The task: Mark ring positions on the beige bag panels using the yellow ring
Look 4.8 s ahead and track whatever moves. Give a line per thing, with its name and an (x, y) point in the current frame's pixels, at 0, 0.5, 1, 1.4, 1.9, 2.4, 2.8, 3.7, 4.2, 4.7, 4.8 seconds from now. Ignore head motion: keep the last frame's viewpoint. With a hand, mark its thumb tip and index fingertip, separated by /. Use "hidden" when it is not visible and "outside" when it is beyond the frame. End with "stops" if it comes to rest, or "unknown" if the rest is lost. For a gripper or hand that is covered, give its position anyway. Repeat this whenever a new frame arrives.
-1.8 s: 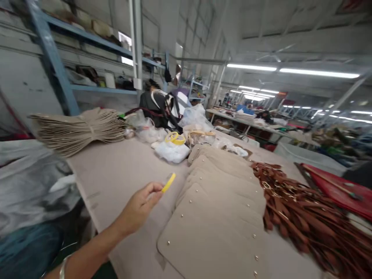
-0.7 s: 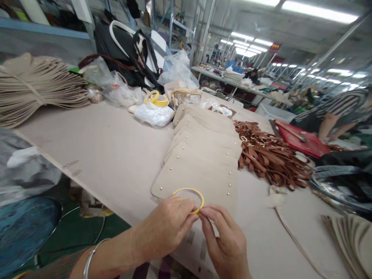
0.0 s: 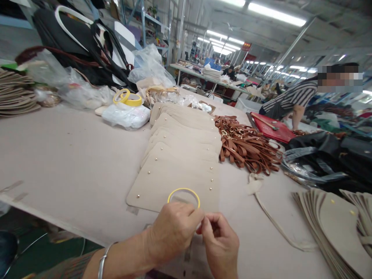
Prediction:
fanned stack of studded beige bag panels: (183, 157) (183, 157) (183, 157) (183, 157) (183, 157) (183, 157) (183, 157) (179, 157) (181, 158) (177, 165) (178, 165)
left hand: (197, 221)/(196, 230) (193, 214)/(193, 215) (193, 216)/(192, 217) (193, 215)/(192, 217) (190, 214)/(200, 210) (192, 224)/(201, 209) (197, 213)/(196, 220) (198, 219)/(196, 220) (199, 219)/(196, 220) (192, 210)/(200, 205) (192, 210)/(201, 200)
right hand: (204, 217)/(201, 224) (212, 213)/(212, 221) (208, 211)/(210, 213) (212, 220)/(210, 220) (208, 217)/(206, 222) (202, 226)/(195, 222) (206, 216)/(202, 216) (208, 194)/(211, 194) (210, 195)/(209, 199) (207, 210)/(205, 206) (208, 211)/(205, 202)

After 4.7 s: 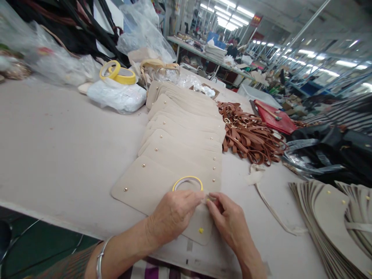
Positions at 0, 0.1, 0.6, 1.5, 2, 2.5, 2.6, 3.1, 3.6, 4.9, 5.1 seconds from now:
thin yellow tape ring: (188, 189) (188, 190) (188, 192) (189, 178) (188, 181) (192, 181) (191, 183) (191, 193) (190, 196) (181, 189) (182, 188)
left hand: (197, 204)/(206, 199) (198, 205)/(207, 195) (198, 210)/(205, 201) (199, 195)/(197, 196) (196, 195)/(196, 197) (200, 194)/(210, 187) (202, 195)/(212, 181) (201, 208)/(208, 202) (200, 209)/(198, 214) (192, 208)/(190, 208) (193, 207)/(190, 208)
right hand: (211, 202)/(209, 198) (213, 204)/(210, 195) (209, 209)/(203, 212) (214, 179)/(213, 184) (215, 181)/(214, 185) (214, 179)/(214, 178) (217, 183)/(216, 179) (210, 208)/(204, 209) (214, 201)/(213, 207) (209, 200)/(208, 208) (208, 200)/(208, 208)

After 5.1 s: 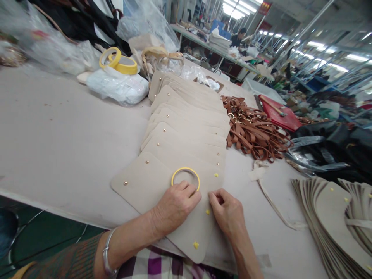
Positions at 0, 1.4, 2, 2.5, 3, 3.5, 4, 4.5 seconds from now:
thin yellow tape ring: (185, 182) (203, 179) (194, 158) (191, 166) (191, 167) (190, 167) (193, 163) (196, 158)
fanned stack of studded beige bag panels: (184, 153) (184, 153) (186, 153) (184, 151) (180, 149) (188, 131) stops
left hand: (197, 201)/(194, 202) (213, 190)/(208, 197) (202, 171)/(203, 173) (201, 178)/(199, 181) (198, 178)/(199, 181) (197, 177)/(199, 180) unknown
right hand: (211, 195)/(211, 202) (218, 181)/(215, 190) (225, 176)/(219, 177) (215, 187)/(213, 191) (211, 188)/(209, 188) (215, 191)/(214, 189) unknown

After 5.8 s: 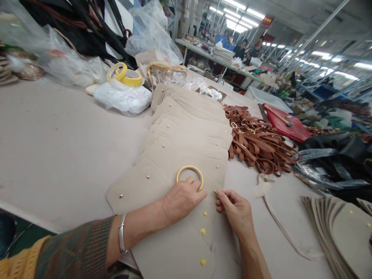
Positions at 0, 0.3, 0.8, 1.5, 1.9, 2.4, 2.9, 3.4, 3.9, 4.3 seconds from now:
thin yellow tape ring: (189, 179) (189, 179) (189, 179) (187, 169) (192, 181) (194, 181) (190, 167) (190, 167) (187, 172) (192, 174)
left hand: (198, 196)/(197, 198) (197, 195)/(196, 198) (195, 195)/(196, 198) (194, 184)/(197, 185) (203, 197)/(210, 187) (203, 197)/(207, 201) (198, 184)/(197, 183) (199, 182)/(197, 182) (195, 185)/(195, 187) (201, 187)/(211, 181)
right hand: (218, 191)/(217, 196) (214, 190)/(213, 194) (217, 194)/(215, 196) (215, 193)/(212, 192) (211, 199)/(204, 197) (212, 189)/(209, 197) (219, 188)/(216, 191) (215, 185)/(218, 182) (212, 186)/(211, 189) (216, 200)/(214, 205)

